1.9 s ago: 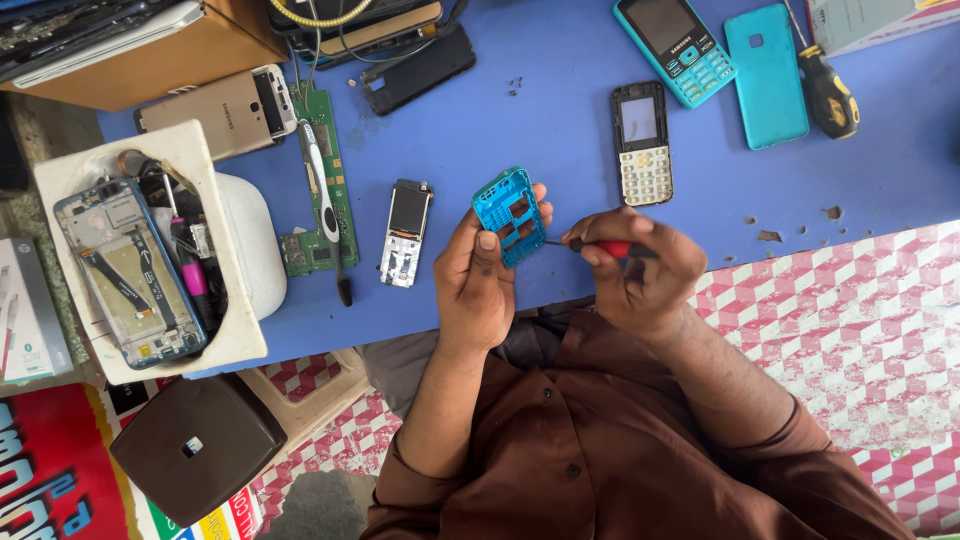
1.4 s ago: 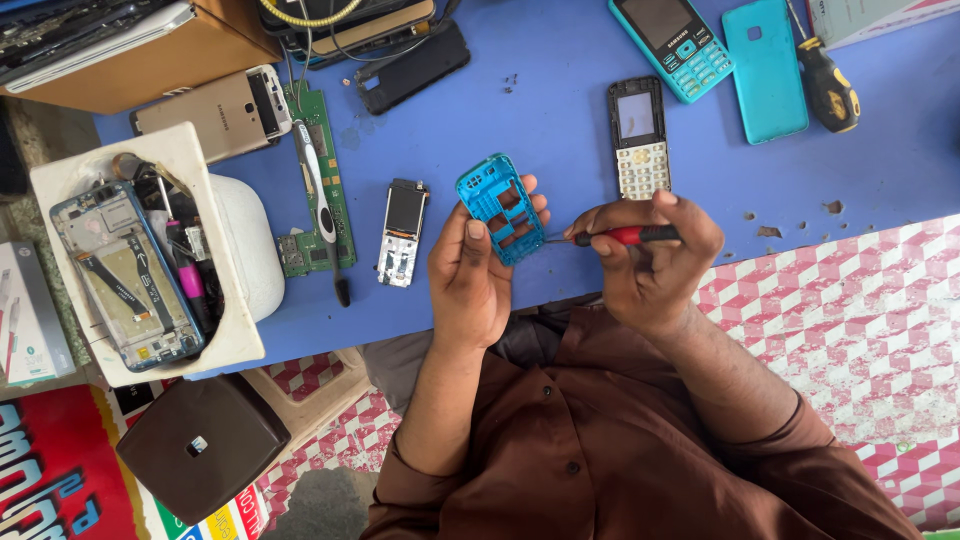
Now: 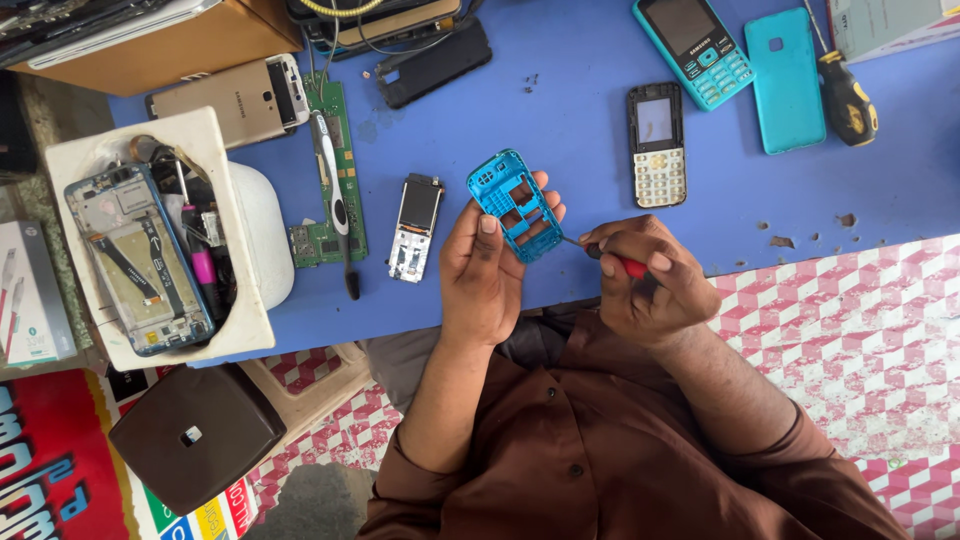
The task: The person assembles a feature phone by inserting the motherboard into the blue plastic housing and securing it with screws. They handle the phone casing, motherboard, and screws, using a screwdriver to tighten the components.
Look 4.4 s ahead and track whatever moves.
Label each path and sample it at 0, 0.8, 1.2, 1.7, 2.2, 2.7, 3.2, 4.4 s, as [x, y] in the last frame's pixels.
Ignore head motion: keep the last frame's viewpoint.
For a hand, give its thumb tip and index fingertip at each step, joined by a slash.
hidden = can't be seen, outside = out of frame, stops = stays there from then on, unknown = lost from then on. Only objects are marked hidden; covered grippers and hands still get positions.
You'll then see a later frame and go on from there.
blue plastic phone housing: [514, 207] [512, 204] [514, 205] [514, 207] [530, 216] [550, 223] [523, 210] [473, 202]
red and black screwdriver: [621, 262] [626, 262] [623, 263] [619, 267] [622, 244] [625, 199] [623, 254] [699, 210]
left hand: [486, 215]/[517, 179] [484, 210]/[515, 177] [485, 209]/[518, 179] [483, 212]/[516, 179] [504, 224]/[538, 187] [527, 235]/[559, 197] [495, 219]/[530, 183] [449, 226]/[458, 174]
right hand: [607, 254]/[658, 245] [610, 262]/[664, 247] [605, 258]/[658, 243] [598, 271]/[653, 253] [596, 255]/[683, 219] [603, 208]/[666, 146] [599, 265]/[666, 244] [704, 214]/[788, 172]

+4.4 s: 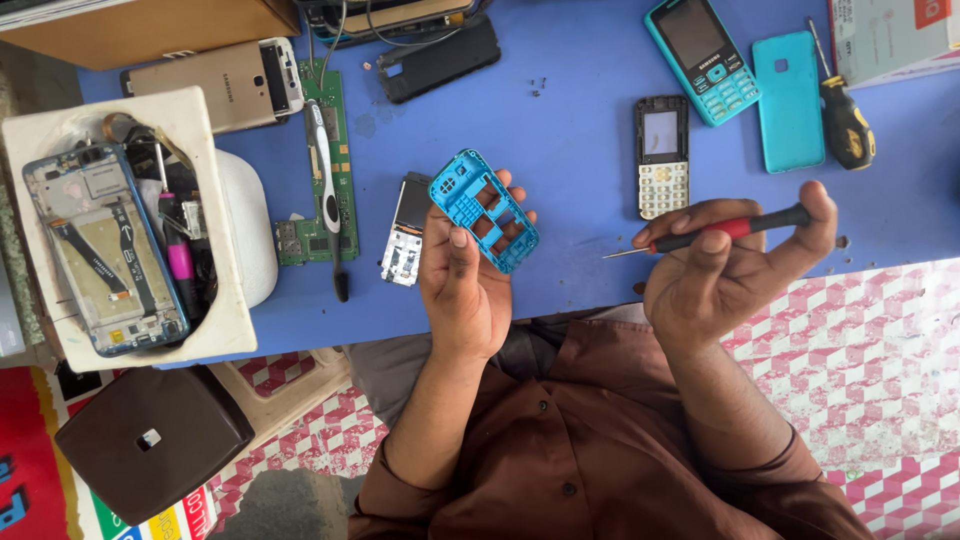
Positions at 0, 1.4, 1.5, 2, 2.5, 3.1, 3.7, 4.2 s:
blue plastic phone housing: [483, 210] [519, 217] [520, 219] [527, 221] [534, 232] [530, 240] [550, 230] [549, 234]
red and black screwdriver: [713, 233] [645, 260] [649, 259] [668, 237] [666, 237] [688, 226] [674, 234] [678, 230]
left hand: [458, 234]/[468, 179] [489, 227]/[522, 187] [489, 227]/[526, 190] [495, 231]/[526, 182] [510, 252]/[521, 188] [540, 262]/[508, 220] [551, 262]/[530, 216] [553, 264]/[530, 218]
right hand: [719, 237]/[802, 201] [627, 274]/[700, 224] [634, 269]/[708, 218] [662, 249]/[736, 195] [655, 242]/[729, 193] [697, 220]/[767, 171] [659, 226]/[752, 212] [664, 226]/[758, 205]

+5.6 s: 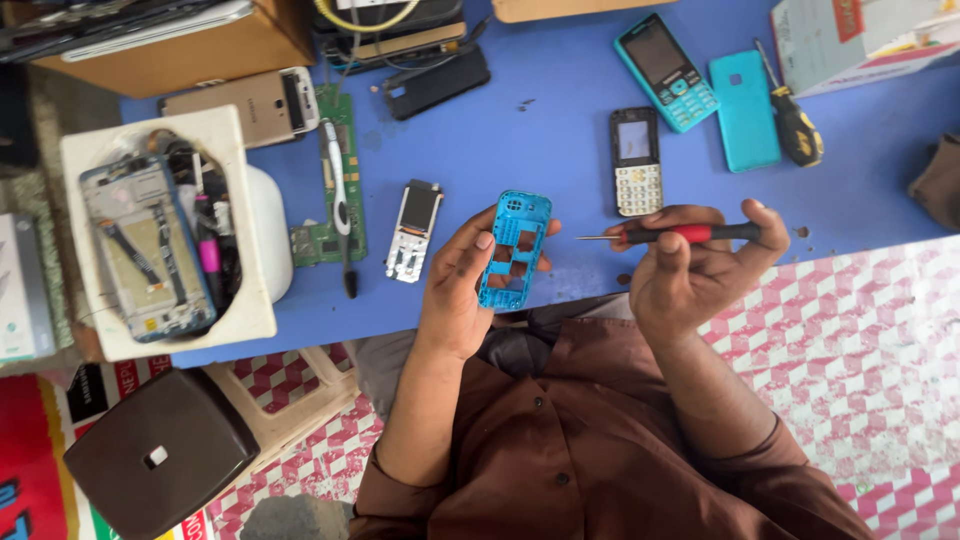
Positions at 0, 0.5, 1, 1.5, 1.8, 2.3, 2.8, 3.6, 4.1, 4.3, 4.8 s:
blue plastic phone housing: [514, 251] [540, 254] [553, 262] [549, 265] [544, 266] [525, 258] [508, 247] [514, 238] [524, 234] stops
red and black screwdriver: [674, 234] [650, 230] [642, 229] [642, 216] [642, 204] [640, 195] [647, 196] [647, 217] [641, 219] stops
left hand: [487, 233]/[525, 202] [522, 248]/[542, 207] [545, 270]/[548, 203] [565, 276]/[547, 208] [583, 270]/[549, 208] [580, 258]/[537, 204] [572, 257]/[519, 203] [566, 259]/[515, 201] [565, 259]/[519, 201] stops
right hand: [673, 234]/[741, 207] [635, 233]/[718, 212] [627, 231]/[704, 208] [636, 211]/[686, 191] [639, 197]/[678, 174] [640, 190]/[674, 166] [644, 191]/[686, 161] [645, 214]/[711, 188] [640, 214]/[698, 190] [641, 212]/[699, 188] [637, 209]/[690, 185]

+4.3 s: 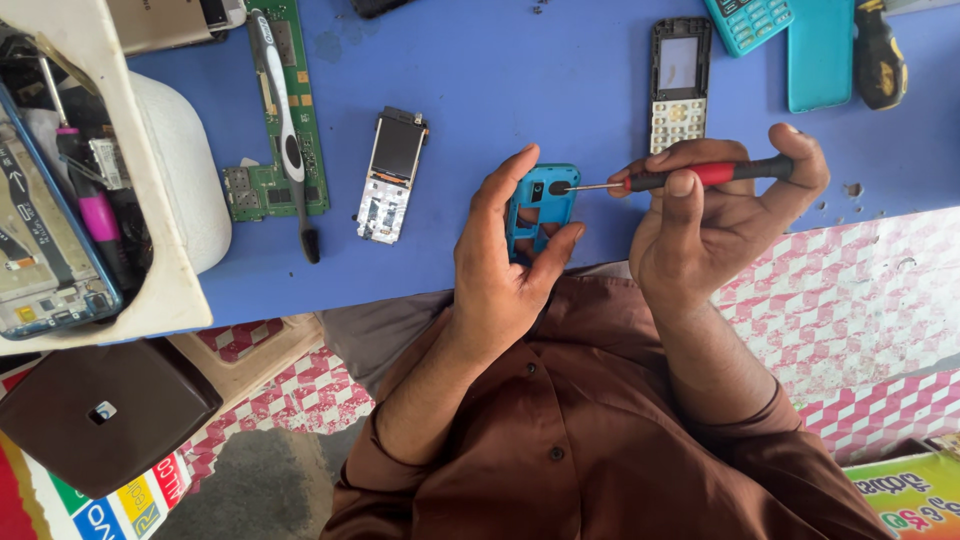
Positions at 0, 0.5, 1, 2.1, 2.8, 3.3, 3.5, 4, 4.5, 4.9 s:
blue plastic phone housing: [542, 210] [548, 210] [546, 210] [484, 201] [478, 210] [478, 210] [478, 210] [478, 210] [443, 165] [417, 166]
red and black screwdriver: [686, 177] [678, 172] [675, 177] [697, 136] [690, 143] [670, 154] [642, 166] [627, 168] [670, 157] [682, 158]
feature phone motherboard with screen: [391, 175] [391, 175] [391, 175] [391, 175] [391, 175] [398, 196] [393, 197] [466, 234] [489, 188] [501, 191]
left hand: [581, 226]/[529, 152] [583, 228]/[535, 155] [580, 226]/[534, 153] [539, 194]/[477, 90] [421, 204]/[350, 161] [394, 230]/[368, 164] [366, 228]/[376, 171] [443, 270]/[449, 218] [482, 224]/[452, 162] [491, 226]/[469, 160]
right hand: [687, 172]/[767, 142] [681, 167]/[755, 137] [675, 170]/[749, 142] [729, 129]/[778, 93] [715, 131]/[770, 92] [672, 149]/[746, 117] [627, 161]/[691, 124] [636, 158]/[688, 138] [701, 151]/[738, 116] [721, 151]/[757, 111]

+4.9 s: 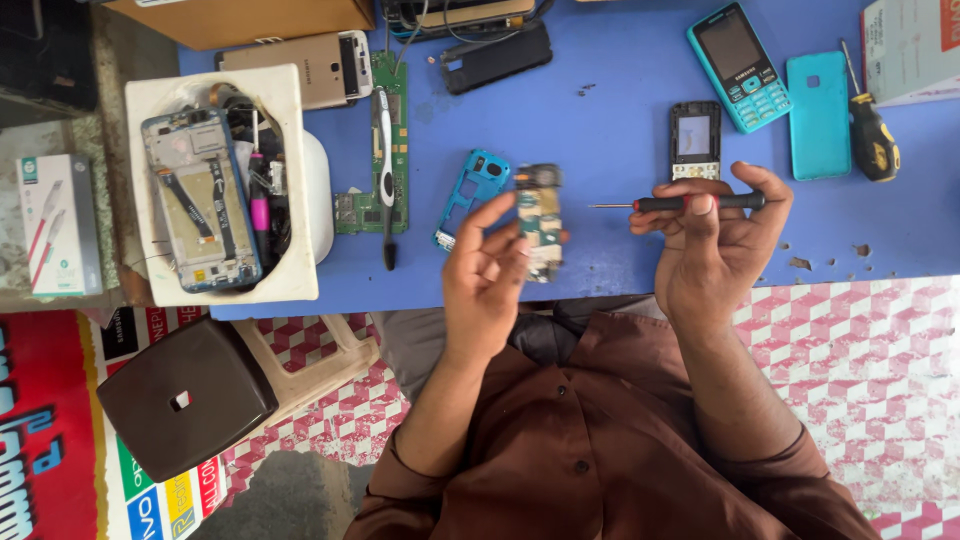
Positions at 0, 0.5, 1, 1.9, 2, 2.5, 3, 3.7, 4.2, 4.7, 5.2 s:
red and black screwdriver: [679, 202] [708, 209] [699, 207] [699, 209] [694, 214] [677, 216] [682, 216] [685, 213] [673, 212] [674, 227] [701, 208]
feature phone motherboard with screen: [538, 222] [593, 245] [588, 244] [583, 242] [581, 244] [574, 242] [573, 241] [579, 244] [574, 240] [563, 227] [564, 199]
left hand: [529, 243]/[516, 195] [579, 257]/[581, 228] [579, 253]/[576, 209] [577, 254]/[574, 204] [574, 255]/[571, 206] [570, 251]/[563, 207] [568, 251]/[561, 206] [572, 255]/[567, 207] [568, 252]/[563, 202] [561, 235]/[551, 190] [559, 209]/[550, 162]
right hand: [706, 196]/[737, 171] [723, 216]/[769, 175] [705, 205]/[756, 182] [708, 210]/[755, 190] [704, 215]/[751, 192] [681, 213]/[728, 192] [685, 204]/[727, 185] [688, 199]/[729, 176] [685, 204]/[727, 177] [682, 218]/[720, 186] [708, 199]/[749, 173]

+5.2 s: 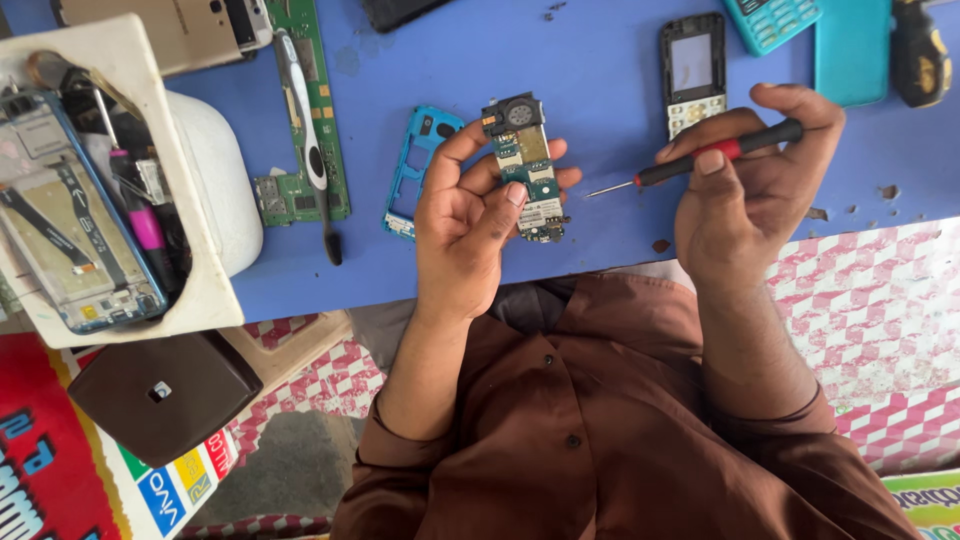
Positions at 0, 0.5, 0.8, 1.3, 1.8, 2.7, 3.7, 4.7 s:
red and black screwdriver: [698, 160] [682, 169] [687, 162] [675, 169] stops
right hand: [707, 150]/[760, 110] [694, 156]/[745, 110] [696, 147]/[750, 105] [683, 154]/[737, 110] stops

